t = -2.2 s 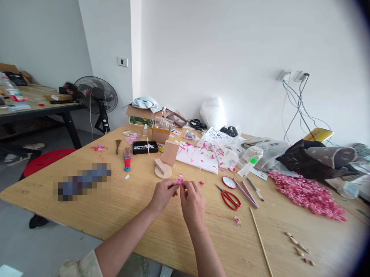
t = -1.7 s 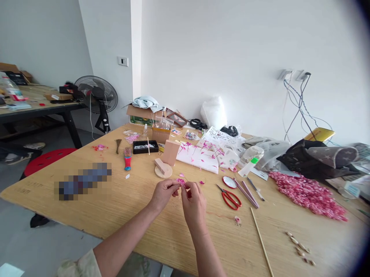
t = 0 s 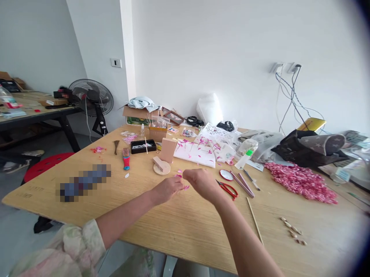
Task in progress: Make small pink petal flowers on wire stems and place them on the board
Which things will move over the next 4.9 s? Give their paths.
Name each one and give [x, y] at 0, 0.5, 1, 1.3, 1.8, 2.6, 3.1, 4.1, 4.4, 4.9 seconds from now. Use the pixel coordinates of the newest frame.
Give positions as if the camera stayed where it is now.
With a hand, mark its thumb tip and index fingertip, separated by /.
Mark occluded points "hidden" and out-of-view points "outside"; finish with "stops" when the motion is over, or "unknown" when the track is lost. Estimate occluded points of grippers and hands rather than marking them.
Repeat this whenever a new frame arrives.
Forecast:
pink petal flower sprig on wire stem: [184, 186] [177, 177] [176, 177] [177, 177] [185, 190] [176, 177] [178, 182] [174, 178] [177, 178] [179, 175]
small pink petal: [198, 176] [198, 176] [198, 176] [198, 176] [198, 176] [198, 176] [198, 176] [201, 173] [202, 185] [201, 191]
left hand: [183, 188]/[187, 193] [177, 178]/[178, 183] [173, 177]/[174, 181] [173, 178]/[175, 182] [182, 191]/[183, 196] [173, 180]/[175, 184] [176, 187]/[180, 188] [172, 181]/[173, 186] [174, 182]/[177, 183] [178, 179]/[180, 182]
right hand: [188, 177]/[187, 184] [183, 192]/[180, 197] [182, 190]/[182, 197] [181, 196]/[180, 204] [188, 179]/[189, 185] [195, 195]/[192, 193] [180, 180]/[181, 185] [201, 174]/[202, 175] [204, 183]/[205, 185] [205, 195]/[201, 190]

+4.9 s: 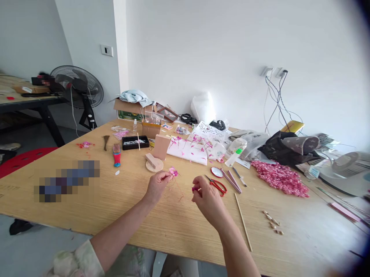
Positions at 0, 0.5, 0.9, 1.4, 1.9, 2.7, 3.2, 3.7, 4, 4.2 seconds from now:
pink petal flower sprig on wire stem: [173, 172] [178, 175] [177, 176] [177, 176] [176, 175] [177, 177] stops
small pink petal: [194, 189] [184, 185] [181, 183] [179, 185] [179, 183] [181, 180] [181, 179] hidden hidden hidden
left hand: [171, 176]/[173, 179] [177, 178]/[177, 183] stops
right hand: [197, 192]/[194, 188] [188, 186]/[182, 187] [182, 185]/[179, 186] [181, 186]/[179, 189] [182, 185]/[179, 186] [182, 182]/[180, 183] stops

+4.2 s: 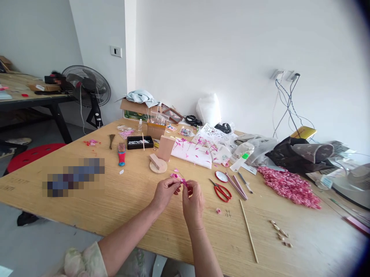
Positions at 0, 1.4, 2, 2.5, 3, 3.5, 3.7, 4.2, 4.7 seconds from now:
pink petal flower sprig on wire stem: [183, 182] [189, 198] [189, 202] [178, 178] [185, 201] [177, 178] [178, 181] [177, 187] [173, 183]
left hand: [181, 183]/[184, 185] [184, 194]/[188, 200] [184, 197]/[186, 203] [175, 180]/[177, 183] [182, 197]/[184, 203] [175, 181]/[177, 184] [176, 185]/[177, 188] [175, 191]/[176, 194] [171, 185]/[172, 188]
right hand: [186, 187]/[185, 186] [191, 181]/[191, 188] [190, 184]/[191, 191] [182, 195]/[183, 203] [187, 188]/[187, 195] [179, 196]/[180, 203] [181, 197]/[180, 202] [190, 174]/[186, 172] [177, 169]/[176, 170]

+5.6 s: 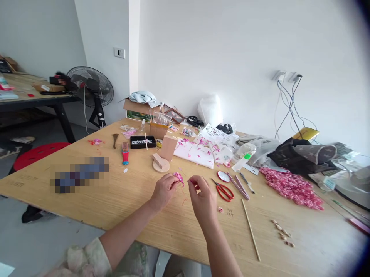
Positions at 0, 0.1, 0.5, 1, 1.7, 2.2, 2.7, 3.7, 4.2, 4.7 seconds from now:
left hand: [177, 182]/[181, 183] [177, 182]/[181, 184] [178, 183]/[181, 185] [181, 184]/[183, 185] [181, 181]/[184, 181] [179, 181]/[184, 181] [179, 181]/[183, 180] [175, 181]/[177, 182] [172, 178]/[174, 179] [179, 183]/[183, 187]
right hand: [191, 182]/[189, 184] [188, 183]/[186, 185] [183, 183]/[180, 186] [184, 183]/[183, 187] [185, 184]/[182, 182] [182, 183]/[181, 182] [183, 182]/[180, 183] [181, 188]/[183, 178] [179, 187]/[181, 178] [185, 190]/[183, 197]

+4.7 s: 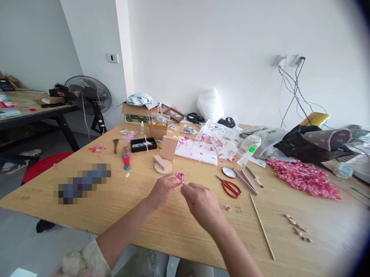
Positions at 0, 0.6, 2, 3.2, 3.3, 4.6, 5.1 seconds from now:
pink petal flower sprig on wire stem: [180, 178] [183, 179] [191, 198] [180, 178] [181, 180] [185, 188] [177, 180]
left hand: [181, 184]/[185, 188] [181, 179]/[184, 183] [192, 198]/[192, 204] [179, 181]/[181, 184] [179, 183]/[180, 186] [182, 190]/[185, 192] [174, 183]/[176, 186]
right hand: [187, 191]/[185, 199] [187, 198]/[186, 205] [194, 186]/[197, 193] [183, 198]/[186, 208] [183, 198]/[187, 208] [189, 192]/[192, 195] [197, 175]/[194, 175]

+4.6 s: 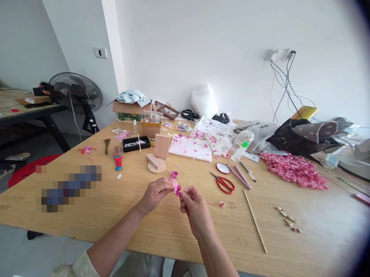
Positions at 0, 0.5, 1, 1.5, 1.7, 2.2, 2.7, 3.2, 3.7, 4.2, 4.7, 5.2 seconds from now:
pink petal flower sprig on wire stem: [176, 188] [169, 180] [166, 178] [161, 174] [162, 175] [163, 174] [163, 176] [171, 177] [175, 180] [177, 181] [178, 186] [178, 187]
small magenta petal: [175, 174] [175, 174] [175, 174] [175, 174] [175, 174] [179, 166] [190, 156] [176, 182] [178, 184] [183, 184] [182, 185] [180, 187]
left hand: [173, 190]/[177, 192] [166, 183]/[168, 186] [162, 180]/[164, 182] [159, 177]/[158, 178] [160, 176]/[160, 177] [160, 176]/[160, 178] [160, 178]/[160, 178] [170, 180]/[174, 180] [177, 182]/[181, 184] [175, 185]/[181, 183] [174, 187]/[179, 189] [175, 187]/[177, 191]
right hand: [180, 192]/[184, 195] [190, 174]/[187, 174] [183, 168]/[180, 168] [181, 172]/[178, 173] [181, 173]/[179, 172] [181, 167]/[180, 168] [194, 160]/[193, 157] [180, 184]/[176, 182] [181, 186]/[177, 184] [187, 186]/[183, 185] [186, 185]/[184, 186] [182, 187]/[181, 190]

